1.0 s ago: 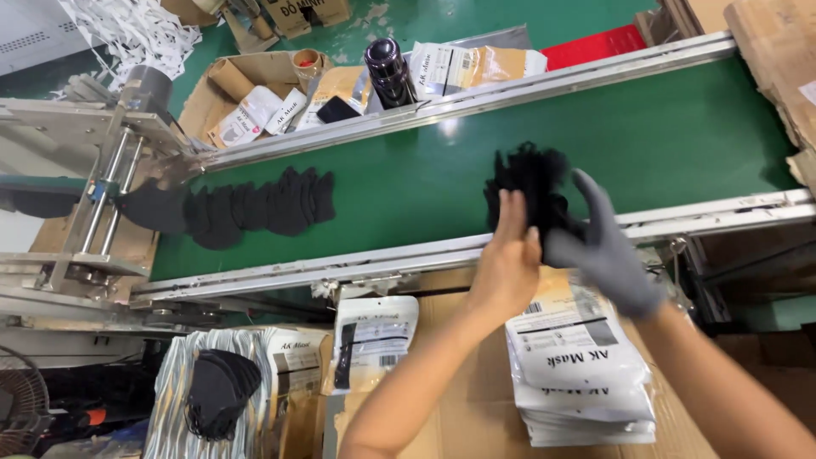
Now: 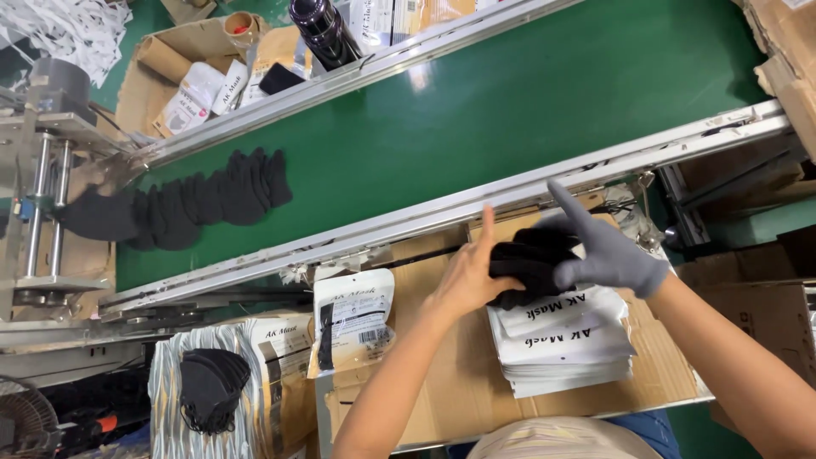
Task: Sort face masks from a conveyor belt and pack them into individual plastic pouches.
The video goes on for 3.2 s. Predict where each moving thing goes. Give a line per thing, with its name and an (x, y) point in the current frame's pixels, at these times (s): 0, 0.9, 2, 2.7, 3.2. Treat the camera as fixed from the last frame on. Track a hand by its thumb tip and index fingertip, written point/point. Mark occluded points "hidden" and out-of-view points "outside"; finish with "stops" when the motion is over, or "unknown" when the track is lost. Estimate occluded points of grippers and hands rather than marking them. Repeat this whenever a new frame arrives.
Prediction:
stack of black face masks: (533, 265) (538, 267) (595, 312) (610, 285) (577, 389)
white and orange plastic mask pouch: (546, 303) (546, 303) (504, 277) (532, 314) (507, 433)
left hand: (519, 288)/(487, 202) (534, 298)/(517, 208) (548, 276)/(550, 268) (573, 330)/(574, 291) (563, 372)/(562, 353)
right hand: (545, 285)/(546, 181) (531, 279)/(520, 240) (606, 315)/(595, 293) (589, 302)/(577, 296) (559, 411)/(543, 380)

